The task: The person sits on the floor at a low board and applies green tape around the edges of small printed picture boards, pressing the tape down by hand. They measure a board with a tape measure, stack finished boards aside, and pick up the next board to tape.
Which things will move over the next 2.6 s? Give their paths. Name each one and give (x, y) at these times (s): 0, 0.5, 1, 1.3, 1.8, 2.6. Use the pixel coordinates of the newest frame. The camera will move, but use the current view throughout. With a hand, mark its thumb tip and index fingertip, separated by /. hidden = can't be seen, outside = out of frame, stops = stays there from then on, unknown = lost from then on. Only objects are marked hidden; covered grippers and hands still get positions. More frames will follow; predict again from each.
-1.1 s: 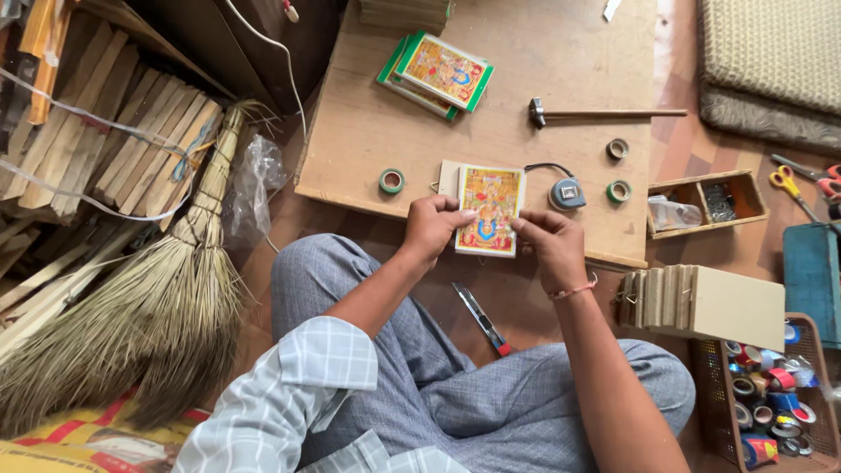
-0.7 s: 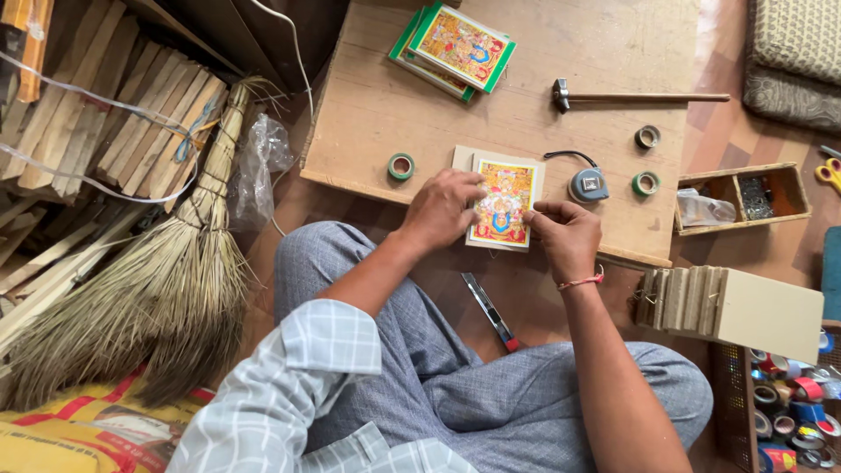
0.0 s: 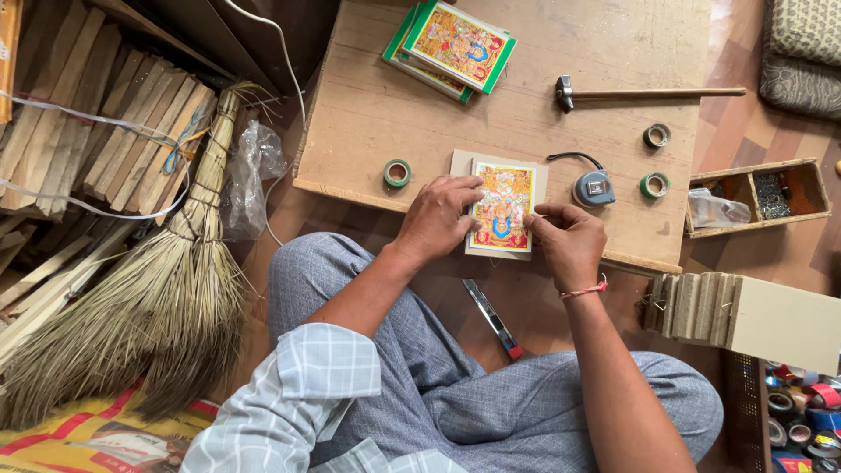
right hand: (529, 215)/(537, 210) (529, 216)/(536, 209) (527, 216)/(534, 210) (527, 216)/(535, 209) (527, 216)/(535, 210) (542, 212)/(558, 202)

